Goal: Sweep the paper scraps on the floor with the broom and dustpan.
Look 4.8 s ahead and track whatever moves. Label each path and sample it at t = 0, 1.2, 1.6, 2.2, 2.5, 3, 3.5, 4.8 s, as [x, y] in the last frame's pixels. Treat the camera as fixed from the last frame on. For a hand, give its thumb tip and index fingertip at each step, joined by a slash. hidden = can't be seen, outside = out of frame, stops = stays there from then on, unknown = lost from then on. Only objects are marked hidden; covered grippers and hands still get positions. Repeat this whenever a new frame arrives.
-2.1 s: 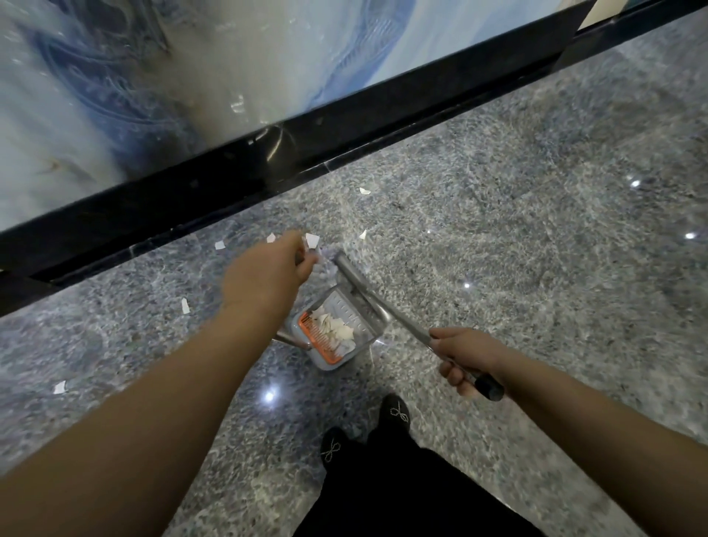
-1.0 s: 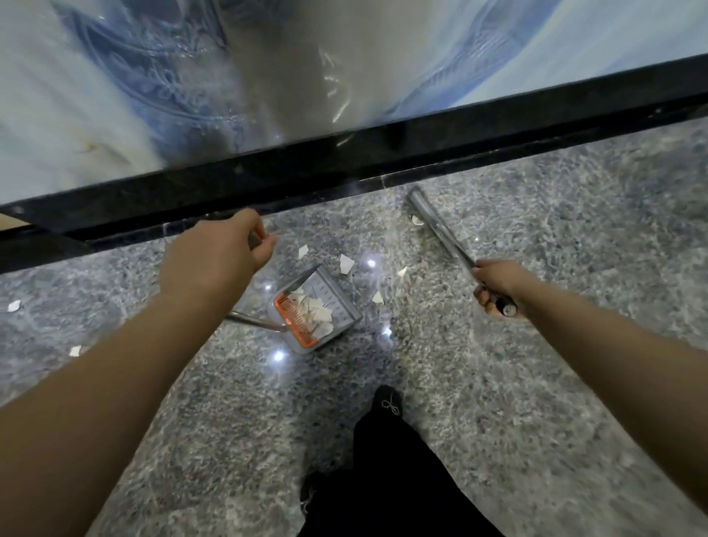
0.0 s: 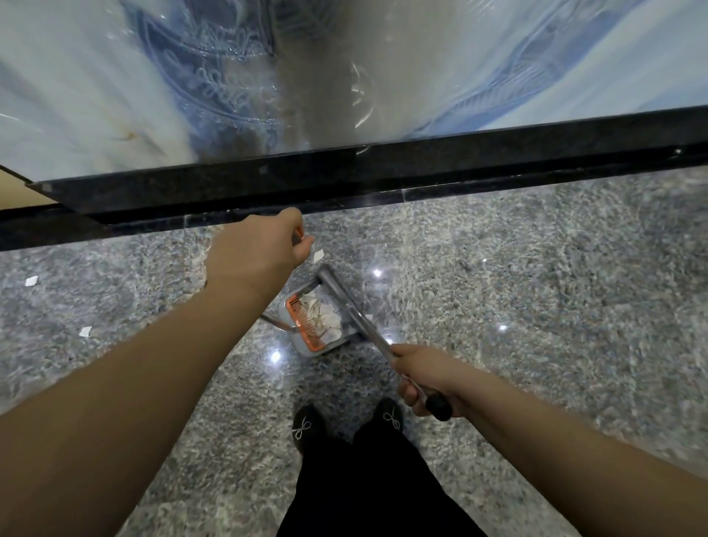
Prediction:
gray broom with metal handle: [360, 318] [286, 261] [233, 253] [129, 307] [78, 358] [32, 371] [34, 446] [41, 481]
gray dustpan with orange comb: [319, 317] [135, 340] [97, 331] [29, 392] outside outside outside outside
pile of white paper scraps: [322, 318] [136, 343] [101, 333] [33, 392] outside outside outside outside
left hand: [309, 232]/[293, 235] [71, 272]/[54, 287] [13, 281]/outside outside outside outside outside outside
right hand: [398, 364]/[380, 358] [323, 289]/[318, 289] [267, 266]/[262, 270] [163, 306]/[170, 298] [115, 344]/[125, 341] [66, 362]/[79, 351] [66, 434]/[72, 417] [81, 449]/[88, 435]

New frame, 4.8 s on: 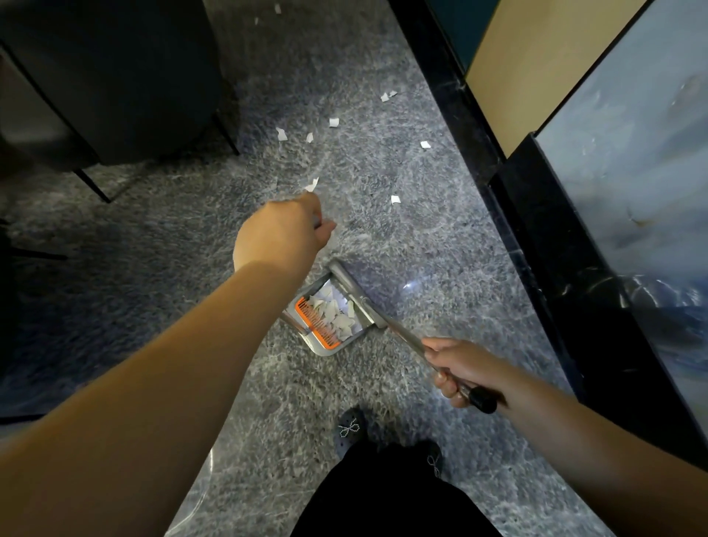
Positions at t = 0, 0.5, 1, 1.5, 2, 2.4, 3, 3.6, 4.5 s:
gray broom with metal handle: [382, 317] [403, 302] [395, 309] [424, 244] [463, 142] [451, 140] [426, 117] [338, 92] [300, 73]
gray dustpan with orange comb: [329, 313] [291, 358] [278, 356] [313, 273] [398, 123] [410, 104] [379, 92] [246, 66] [227, 47]
pile of white paper scraps: [333, 313] [293, 358] [282, 356] [315, 275] [398, 124] [411, 106] [381, 92] [246, 68] [228, 49]
left hand: [330, 214]/[310, 218] [249, 246]/[229, 256] [215, 291]/[198, 301] [247, 199]/[230, 208] [370, 61]/[353, 68] [411, 40]/[397, 43] [333, 23]/[321, 33] outside/[211, 9] outside
right hand: [425, 356]/[419, 338] [437, 338]/[430, 329] [448, 351]/[431, 336] [464, 287]/[455, 273] [499, 176]/[494, 180] [490, 158]/[483, 167] [471, 134]/[458, 139] [373, 109]/[369, 114] [340, 92]/[336, 95]

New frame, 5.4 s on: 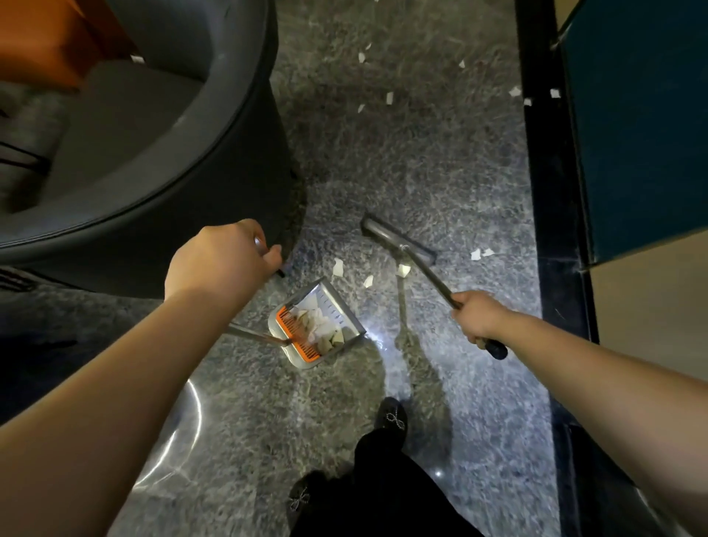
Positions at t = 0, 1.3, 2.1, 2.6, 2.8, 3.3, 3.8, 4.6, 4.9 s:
gray broom with metal handle: [423, 269] [367, 369] [301, 400] [370, 390] [434, 381] [617, 398] [607, 394] [672, 302] [629, 262]
gray dustpan with orange comb: [314, 323] [272, 365] [247, 391] [298, 382] [376, 368] [565, 361] [621, 359] [587, 258] [557, 206]
pile of white paper scraps: [317, 327] [277, 366] [252, 398] [302, 383] [379, 368] [563, 361] [623, 361] [585, 258] [557, 207]
left hand: [275, 240]/[257, 248] [265, 268]/[254, 271] [264, 289]/[250, 290] [305, 287]/[287, 284] [378, 284]/[356, 278] [619, 288]/[591, 275] [684, 284]/[656, 274] [611, 164]/[587, 160] [585, 132]/[564, 124]
right hand: [455, 310]/[451, 296] [410, 465]/[409, 427] [323, 478]/[333, 442] [385, 490]/[393, 451] [447, 487]/[453, 449] [632, 489]/[626, 460] [629, 471]/[616, 440] [688, 375]/[669, 368] [627, 311]/[621, 313]

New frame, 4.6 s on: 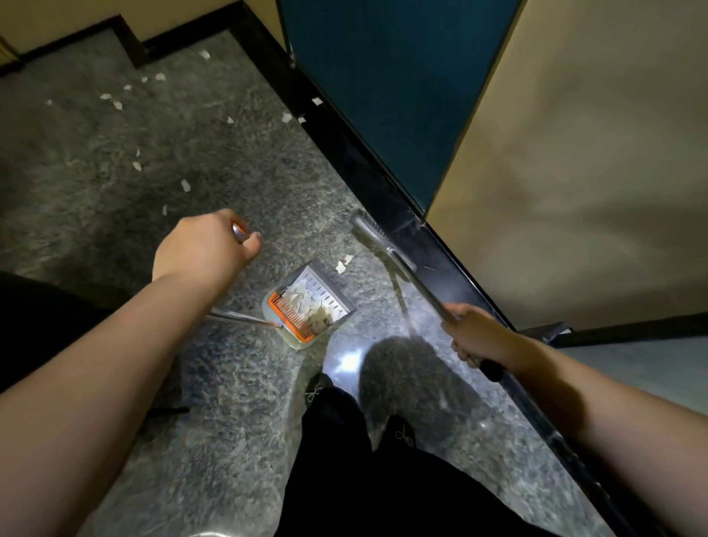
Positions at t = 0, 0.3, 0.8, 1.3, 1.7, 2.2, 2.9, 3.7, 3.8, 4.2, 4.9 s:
gray broom with metal handle: [409, 275] [378, 253] [304, 280] [277, 240] [228, 165] [182, 96] [108, 77] [53, 103] [53, 94] [38, 45] [43, 28]
gray dustpan with orange comb: [306, 306] [275, 267] [241, 256] [203, 242] [143, 194] [81, 120] outside outside outside outside outside
pile of white paper scraps: [305, 307] [275, 268] [245, 256] [203, 244] [144, 195] [81, 120] outside outside outside outside outside
left hand: [261, 233]/[248, 237] [248, 204]/[231, 205] [231, 172]/[217, 174] [152, 178]/[138, 184] [66, 149]/[54, 160] outside outside outside outside outside outside
right hand: [447, 326]/[440, 324] [398, 293]/[398, 296] [334, 320]/[335, 321] [309, 286]/[310, 278] [266, 197]/[269, 193] [223, 108]/[226, 110] [137, 79]/[147, 86] [80, 94]/[96, 105] [80, 85]/[96, 95] [71, 45]/[82, 52] [63, 21]/[76, 29]

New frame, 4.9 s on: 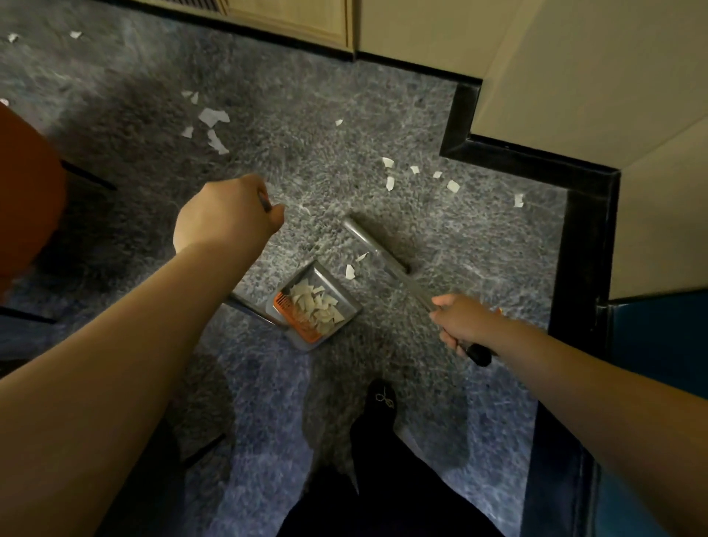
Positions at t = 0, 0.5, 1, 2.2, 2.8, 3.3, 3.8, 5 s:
gray broom with metal handle: [400, 275] [347, 317] [381, 330] [626, 360] [538, 345] [588, 396] outside [700, 447]
gray dustpan with orange comb: [313, 307] [307, 299] [302, 335] [552, 320] [538, 304] [558, 326] [661, 389] outside
pile of white paper scraps: [315, 307] [310, 307] [302, 337] [550, 321] [538, 307] [559, 327] [661, 389] outside
left hand: [279, 203]/[260, 209] [272, 198]/[254, 207] [270, 226]/[248, 242] [614, 227]/[590, 214] [615, 213]/[585, 201] [628, 251]/[596, 240] outside outside
right hand: [431, 314]/[434, 298] [400, 356]/[398, 340] [422, 397]/[423, 374] [645, 423]/[642, 410] [561, 408]/[547, 391] [586, 479]/[581, 456] [698, 534]/[688, 510] [683, 511]/[668, 489]

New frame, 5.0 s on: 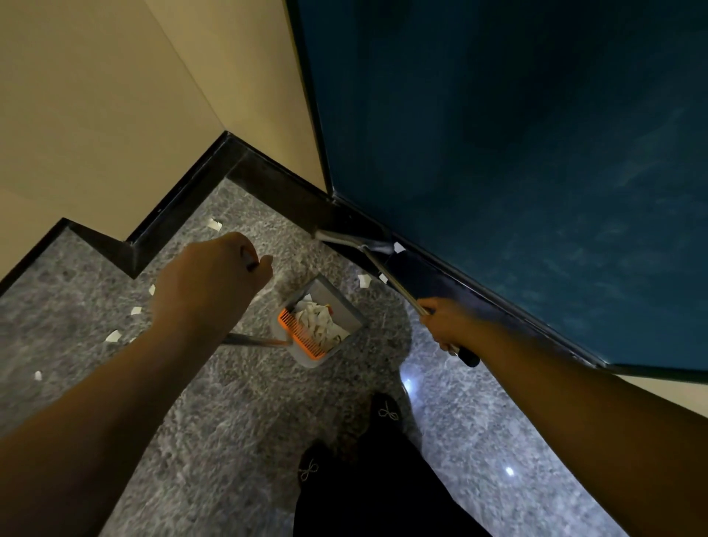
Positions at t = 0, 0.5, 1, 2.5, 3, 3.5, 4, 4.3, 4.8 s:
gray broom with metal handle: [385, 271] [382, 317] [448, 327] [329, 342] [248, 331] [107, 319] [98, 235] [92, 210] [14, 276]
gray dustpan with orange comb: [317, 322] [320, 350] [328, 366] [246, 399] [121, 431] outside outside outside outside
pile of white paper scraps: [319, 323] [322, 353] [328, 367] [250, 398] [124, 426] outside outside outside outside
left hand: [268, 251]/[249, 263] [284, 265]/[262, 278] [282, 272]/[258, 281] [202, 312]/[177, 325] outside outside outside outside outside
right hand: [422, 316]/[411, 310] [421, 363]/[409, 354] [483, 386]/[476, 365] [373, 391]/[364, 371] [305, 353]/[303, 334] [158, 329]/[166, 318] [127, 250]/[145, 238] [121, 221]/[143, 227] [50, 274]/[71, 280]

